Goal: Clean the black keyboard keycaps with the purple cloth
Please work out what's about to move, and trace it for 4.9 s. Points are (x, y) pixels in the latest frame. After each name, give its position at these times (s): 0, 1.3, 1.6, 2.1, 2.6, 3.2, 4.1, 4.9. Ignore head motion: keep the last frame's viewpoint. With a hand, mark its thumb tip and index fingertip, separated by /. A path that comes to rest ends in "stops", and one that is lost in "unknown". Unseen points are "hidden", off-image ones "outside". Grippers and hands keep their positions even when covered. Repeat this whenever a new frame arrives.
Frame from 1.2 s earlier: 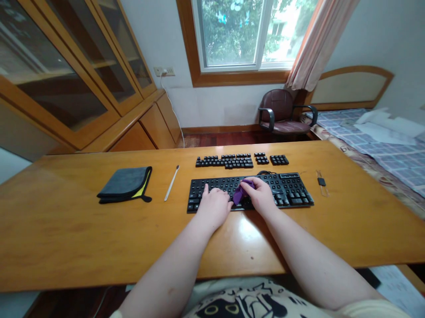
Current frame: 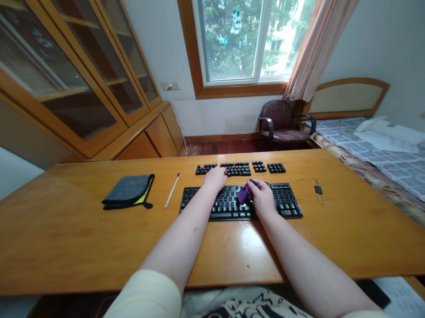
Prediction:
purple cloth: (245, 193) (234, 196) (233, 194) (236, 200) (236, 203) (238, 199) (235, 200) (236, 202)
left hand: (226, 176)/(226, 174) (229, 198)/(226, 191) (227, 195)/(227, 189) (230, 198)/(233, 195) (233, 199)/(234, 194) (233, 198)/(232, 192) (231, 198)/(230, 188) (235, 200)/(232, 190)
right hand: (249, 181)/(248, 182) (236, 196)/(232, 186) (235, 203)/(232, 185) (235, 200)/(232, 193) (239, 197)/(236, 195) (240, 192)/(238, 190) (235, 199)/(233, 192) (238, 194)/(236, 193)

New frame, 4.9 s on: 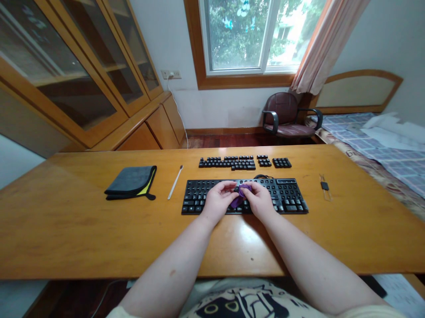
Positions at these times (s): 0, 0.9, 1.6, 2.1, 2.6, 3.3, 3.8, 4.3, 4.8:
purple cloth: (240, 196) (239, 195) (239, 196) (239, 197) (238, 199) (247, 190) stops
black keycap: (237, 189) (231, 195) (237, 189) (236, 188) hidden hidden hidden hidden hidden
left hand: (238, 194)/(235, 184) (232, 197)/(239, 187) (237, 195)/(234, 181) (233, 192)/(236, 183) (238, 195)/(238, 182) (226, 190)/(231, 184) (227, 195)/(232, 191) stops
right hand: (241, 188)/(240, 187) (235, 196)/(237, 192) (243, 184)/(242, 187) (241, 188)/(240, 187) (238, 192)/(237, 191) (252, 179)/(251, 179) stops

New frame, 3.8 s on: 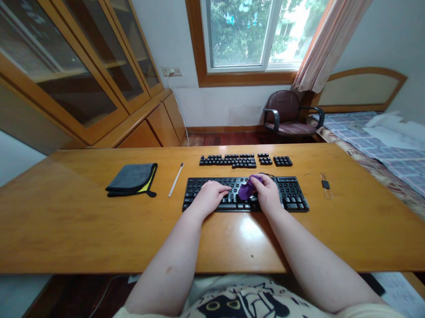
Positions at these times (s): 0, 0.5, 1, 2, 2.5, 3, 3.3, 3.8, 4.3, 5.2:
left hand: (228, 192)/(232, 189) (227, 194)/(232, 192) (226, 193)/(232, 191) (226, 193)/(229, 192) (225, 193)/(229, 191) (224, 196)/(231, 198) (229, 198)/(233, 200) (229, 179)/(230, 179) (234, 168)/(235, 165) (231, 190)/(231, 182)
right hand: (251, 177)/(250, 178) (251, 178)/(250, 178) (251, 178)/(249, 178) (250, 178)/(249, 178) (250, 178)/(249, 178) (249, 178)/(248, 179) (248, 179)/(247, 180) (248, 178)/(247, 179) (246, 179)/(245, 180) (241, 184)/(240, 179)

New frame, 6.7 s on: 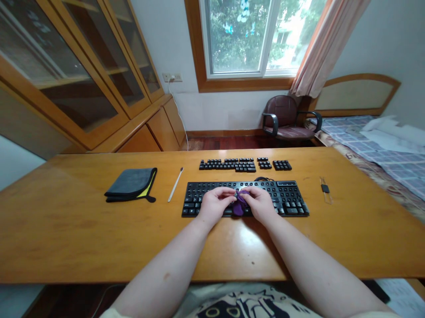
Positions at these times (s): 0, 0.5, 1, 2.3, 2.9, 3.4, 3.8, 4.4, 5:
purple cloth: (240, 203) (238, 201) (238, 201) (238, 201) (240, 194) (237, 198) (238, 199) (241, 199) (250, 189)
left hand: (236, 198)/(235, 192) (235, 195)/(235, 189) (233, 195)/(234, 187) (235, 196)/(235, 191) (233, 195)/(231, 184) (230, 199)/(236, 188) (234, 200)/(240, 189) (235, 197)/(238, 191) (230, 192)/(231, 187)
right hand: (241, 194)/(238, 194) (241, 191)/(239, 191) (240, 192)/(237, 191) (241, 193)/(238, 192) (246, 187)/(242, 183) (235, 198)/(236, 191) (236, 195)/(237, 195) (244, 187)/(242, 189) (259, 177)/(255, 179)

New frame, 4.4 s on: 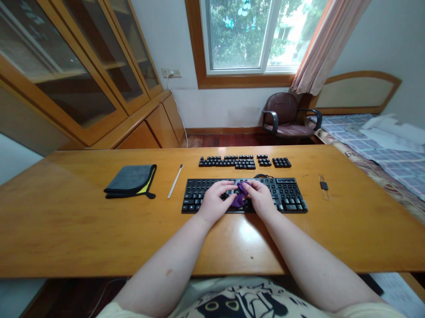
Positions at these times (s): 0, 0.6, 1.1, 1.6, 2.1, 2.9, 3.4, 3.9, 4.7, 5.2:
purple cloth: (240, 196) (249, 186) (250, 185) (250, 187) (250, 186) (250, 187) (250, 187) (254, 183) stops
black keyboard: (244, 195) (244, 195) (244, 195) (244, 195) (244, 195) (244, 195) (244, 195) (238, 194) (235, 196) (235, 196)
left hand: (234, 194)/(238, 187) (230, 189)/(230, 184) (229, 191)/(232, 187) (230, 194)/(236, 191) (230, 195)/(237, 193) (237, 208)/(240, 195) (243, 210)/(242, 192) (233, 210)/(231, 188) (235, 167)/(236, 165) (235, 170)/(236, 169)
right hand: (243, 184)/(241, 186) (258, 174)/(254, 176) (260, 173)/(257, 175) (259, 174)/(256, 176) (259, 174)/(256, 175) (258, 174)/(255, 177) (258, 174)/(256, 177) (264, 171)/(260, 173) (261, 171)/(257, 175) (260, 171)/(257, 174)

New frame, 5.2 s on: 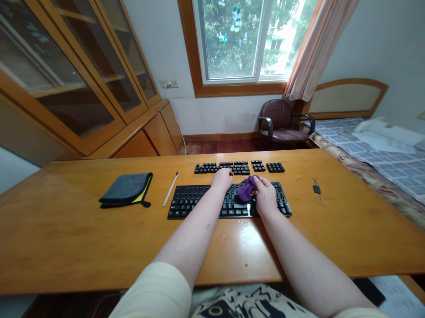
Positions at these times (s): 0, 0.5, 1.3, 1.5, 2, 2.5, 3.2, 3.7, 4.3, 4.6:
purple cloth: (246, 189) (240, 190) (233, 200) (233, 202) (235, 202) (235, 199) (235, 206) stops
black keycap: (232, 174) (232, 177) (230, 193) (230, 193) (231, 193) (231, 192) (233, 194) (234, 195) (227, 199) (228, 199)
left hand: (231, 176)/(233, 175) (231, 179)/(233, 177) (230, 197)/(229, 191) (231, 197)/(229, 192) (234, 200)/(229, 190) (230, 196)/(233, 188) (233, 200)/(233, 187) (234, 199)/(231, 185) (230, 202)/(233, 188) (233, 201)/(232, 186)
right hand: (255, 176)/(252, 180) (247, 180)/(245, 181) (233, 199)/(232, 194) (235, 194)/(234, 193) (237, 192)/(235, 191) (236, 195)/(233, 188) (236, 193)/(235, 194) (238, 190)/(235, 191) (232, 198)/(234, 198) (235, 195)/(235, 198)

